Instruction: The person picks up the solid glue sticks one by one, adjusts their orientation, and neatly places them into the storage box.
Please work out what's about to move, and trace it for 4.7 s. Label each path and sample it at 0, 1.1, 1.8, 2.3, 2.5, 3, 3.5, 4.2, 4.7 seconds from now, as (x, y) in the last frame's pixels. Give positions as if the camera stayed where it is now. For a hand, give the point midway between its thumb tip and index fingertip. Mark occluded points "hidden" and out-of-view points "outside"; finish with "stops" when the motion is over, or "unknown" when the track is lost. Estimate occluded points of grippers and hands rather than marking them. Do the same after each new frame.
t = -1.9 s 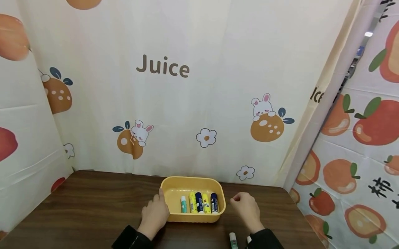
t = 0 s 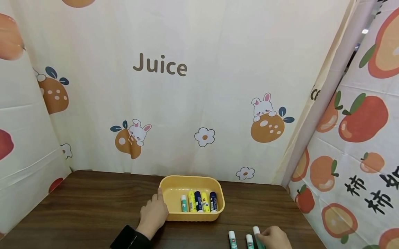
green glue stick with white cap: (258, 237) (191, 197) (177, 201) (179, 204) stops
green glue stick with white cap: (250, 242) (250, 242) (250, 242) (250, 242) (250, 242) (250, 242) (250, 246) (228, 224) (212, 209)
right hand: (259, 242) (191, 197) (178, 204) (190, 200) (206, 197) (240, 220) (250, 242) unknown

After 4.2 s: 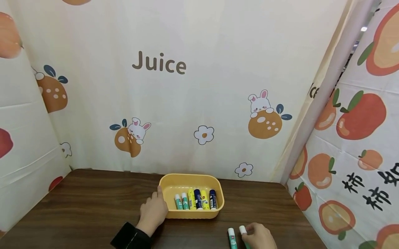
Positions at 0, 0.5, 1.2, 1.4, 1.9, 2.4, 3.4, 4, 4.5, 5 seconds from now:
green glue stick with white cap: (228, 221) (212, 206) (180, 197) (175, 199) (173, 202) (167, 203) stops
green glue stick with white cap: (233, 239) (233, 239) (233, 239) (233, 239) (233, 239) (233, 239) (233, 239) (220, 233) (191, 202) (177, 201)

